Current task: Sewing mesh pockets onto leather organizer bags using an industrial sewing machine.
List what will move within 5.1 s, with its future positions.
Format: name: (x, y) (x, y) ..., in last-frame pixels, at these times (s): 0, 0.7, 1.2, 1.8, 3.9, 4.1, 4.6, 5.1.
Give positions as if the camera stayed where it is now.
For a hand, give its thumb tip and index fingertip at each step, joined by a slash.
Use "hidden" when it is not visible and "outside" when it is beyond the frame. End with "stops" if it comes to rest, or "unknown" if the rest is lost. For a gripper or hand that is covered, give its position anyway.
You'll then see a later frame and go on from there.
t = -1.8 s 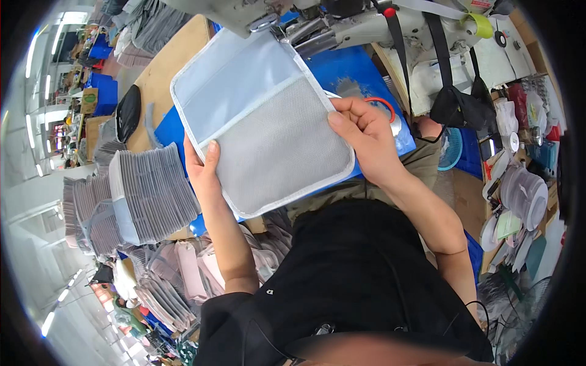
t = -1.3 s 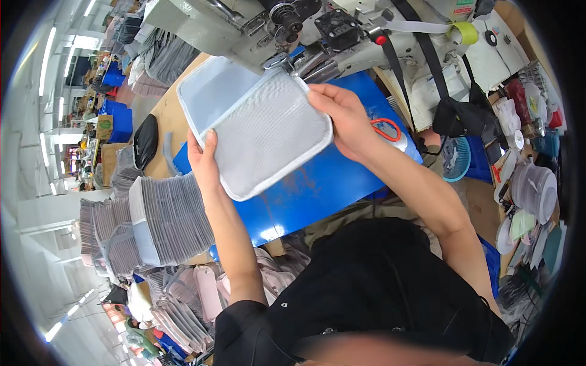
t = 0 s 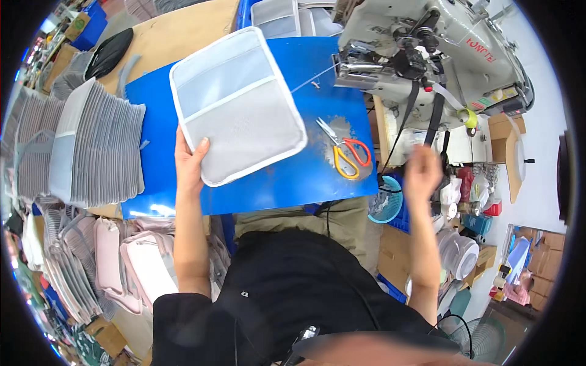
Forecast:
white-edged organizer bag with mesh pocket: (236, 105) (235, 107) (231, 124) (258, 136) (268, 23) stops
scissors with red and yellow handles: (342, 146) (334, 144) (338, 163) (342, 156) stops
pink leather bag shell: (151, 265) (151, 265) (151, 265) (151, 265) (151, 265) (151, 265) (151, 265) (166, 269)
left hand: (209, 139)/(190, 117) (215, 146)/(190, 120) (199, 161)/(197, 124) (216, 148)/(227, 128) (281, 191)/(305, 186) (293, 261)/(313, 268) (201, 226)/(192, 217) (172, 224)/(168, 235)
right hand: (419, 151)/(423, 140) (324, 163)/(334, 137) (335, 173)/(348, 152) (322, 117)/(323, 111) (335, 169)/(344, 148) (332, 167)/(342, 145) (335, 157)/(343, 138) (343, 155)/(344, 139)

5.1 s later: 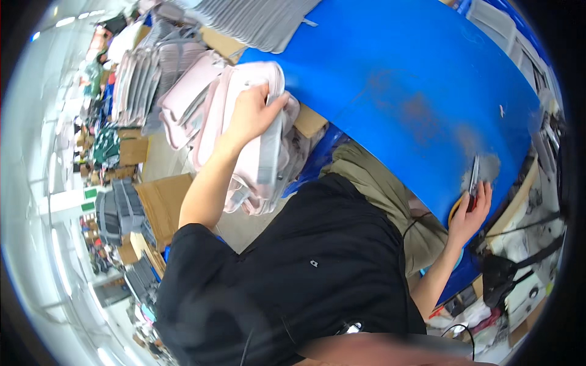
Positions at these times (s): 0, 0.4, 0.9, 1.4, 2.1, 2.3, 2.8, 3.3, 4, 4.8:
pink leather bag shell: (244, 128) (373, 113) (399, 128) (408, 135) (403, 139) (405, 136) (432, 163) (432, 163) (431, 99) (458, 155)
gray-blue mesh pocket panel: outside outside outside outside outside outside (395, 61) (395, 178) (401, 148) (414, 178)
left hand: (288, 97)/(273, 103) (426, 82)/(418, 88) (425, 114)/(427, 96) (421, 119)/(418, 92) outside outside (324, 61)/(375, 58) (390, 96)/(387, 97) (402, 75)/(401, 74) (422, 98)/(413, 92)
right hand: (470, 194)/(482, 182) (469, 195)/(483, 186) (453, 143)/(454, 136) (457, 119)/(460, 122) (460, 127)/(463, 131) (456, 120)/(460, 122) (512, 112)/(476, 100) (443, 178)/(440, 174) (441, 132)/(443, 136) (456, 188)/(467, 207)

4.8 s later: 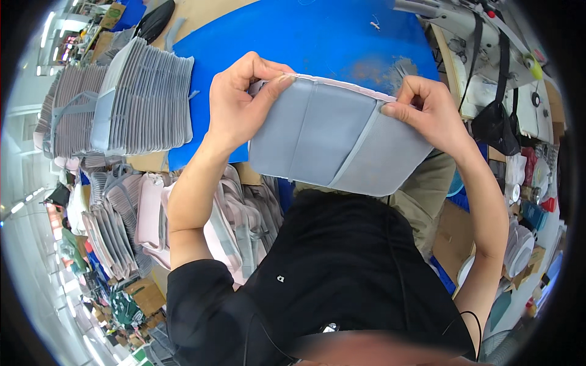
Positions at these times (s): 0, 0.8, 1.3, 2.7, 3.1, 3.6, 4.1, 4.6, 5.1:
pink leather bag shell: (341, 86) outside hidden hidden (436, 22) (415, 19) (397, 17) (381, 16) (378, 32)
gray-blue mesh pocket panel: (337, 137) (371, 36) (368, 8) outside outside outside outside outside outside
left hand: (290, 80)/(280, 82) outside outside outside (383, 30)/(382, 12) (398, 48)/(406, 42) (390, 16)/(393, 12) (363, 48)/(351, 16) (353, 62)/(349, 54)
right hand: (383, 110)/(408, 113) (397, 58)/(386, 49) (400, 29)/(391, 20) (396, 9)/(387, 8) (401, 32)/(405, 28) (400, 42)/(394, 39) (389, 16)/(383, 15) outside outside

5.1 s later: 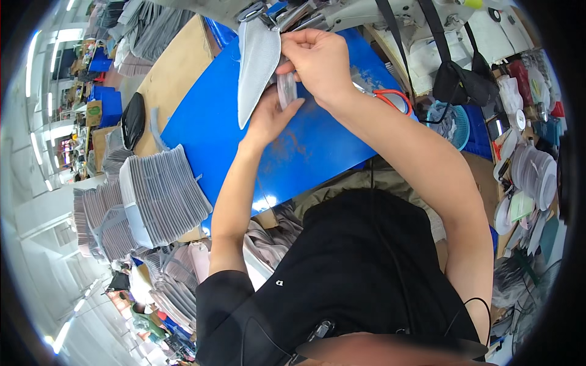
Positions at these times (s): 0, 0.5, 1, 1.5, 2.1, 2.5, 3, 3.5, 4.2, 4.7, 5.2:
pink leather bag shell: (287, 89) (247, 103) (256, 86) (272, 107) (278, 98) (311, 108) (318, 115) (285, 101) (328, 117) (306, 92) (286, 71)
gray-blue mesh pocket panel: (257, 66) (217, 59) (215, 58) (249, 49) (219, 42) (226, 67) (226, 94) (241, 76) (271, 89) (252, 66) (256, 66)
left hand: (297, 102)/(291, 95) (274, 119)/(264, 116) (291, 106)/(280, 100) (216, 74)/(265, 49) (233, 72)/(264, 38) (272, 85)/(276, 41) (297, 63)/(283, 39) (241, 94)/(238, 69) (313, 117)/(322, 93) (302, 96)/(308, 71) (306, 103)/(284, 77)
right hand: (280, 39)/(280, 39) (273, 62)/(281, 51) (285, 56)/(286, 53) (288, 60)/(283, 52) (286, 49)/(282, 45) (287, 54)/(286, 49) (289, 62)/(285, 48) (307, 90)/(289, 48) (324, 91)/(316, 82) (304, 68)/(296, 66) (277, 42)/(279, 45)

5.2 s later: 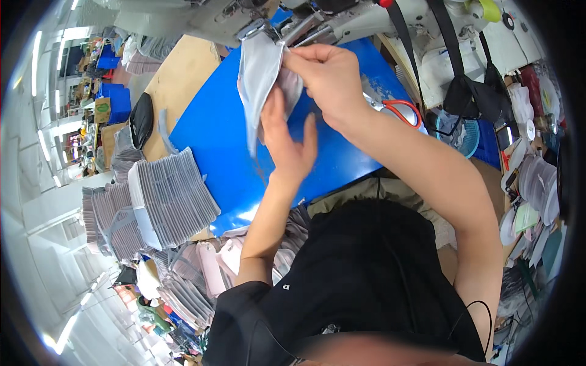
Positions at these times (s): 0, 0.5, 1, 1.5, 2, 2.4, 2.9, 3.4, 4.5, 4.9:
pink leather bag shell: (289, 87) (255, 113) (285, 136) (254, 148) (316, 164) (359, 157) (343, 135) hidden (263, 107) (259, 114)
gray-blue mesh pocket panel: (259, 82) (227, 111) (253, 94) (251, 68) (249, 125) (273, 137) (291, 122) (261, 120) (249, 69) (226, 74)
left hand: (311, 118)/(287, 93) (284, 129)/(298, 104) (240, 109)/(269, 68) (227, 93)/(264, 62) (273, 101)/(277, 59) (300, 76)/(287, 65) (344, 174)/(343, 157) (334, 157)/(338, 138) (234, 112)/(234, 71) (214, 108)/(268, 62)
right hand: (280, 56)/(282, 58) (290, 75)/(292, 60) (295, 80)/(284, 65) (289, 73)/(283, 65) (292, 64)/(287, 59) (330, 108)/(321, 87) (358, 160)/(351, 145) (334, 139)/(327, 129) (281, 66)/(282, 60) (284, 71)/(290, 59)

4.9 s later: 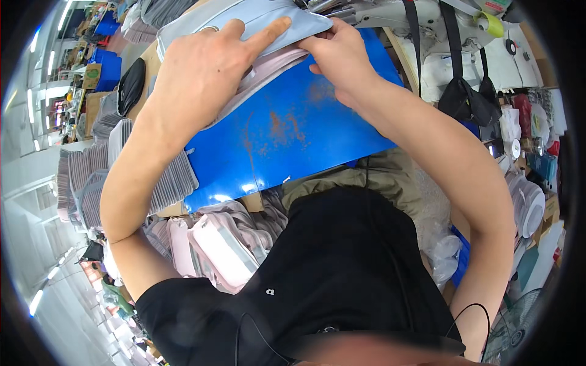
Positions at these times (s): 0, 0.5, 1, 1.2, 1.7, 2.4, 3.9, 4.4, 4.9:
pink leather bag shell: (270, 71) (259, 84) (273, 80) (296, 87) (344, 106) (326, 72) (284, 65) (278, 64) (276, 62)
gray-blue mesh pocket panel: (247, 27) (260, 28) (223, 23) (208, 42) (248, 58) (286, 50) (246, 39) (254, 35) (232, 40)
left hand: (229, 55)/(295, 21) (219, 50)/(280, 27) (234, 51)/(269, 23) (259, 59)/(272, 37) (303, 69)/(299, 50) (310, 86)/(301, 59) (258, 67)/(288, 26) (251, 58)/(294, 35) (257, 43)/(286, 23)
right hand: (302, 39)/(307, 31) (312, 45)/(308, 35) (304, 32)/(305, 30) (309, 33)/(307, 32) (318, 47)/(315, 39) (345, 87)/(339, 64) (296, 39)/(301, 30) (305, 43)/(305, 36) (304, 35)/(304, 34)

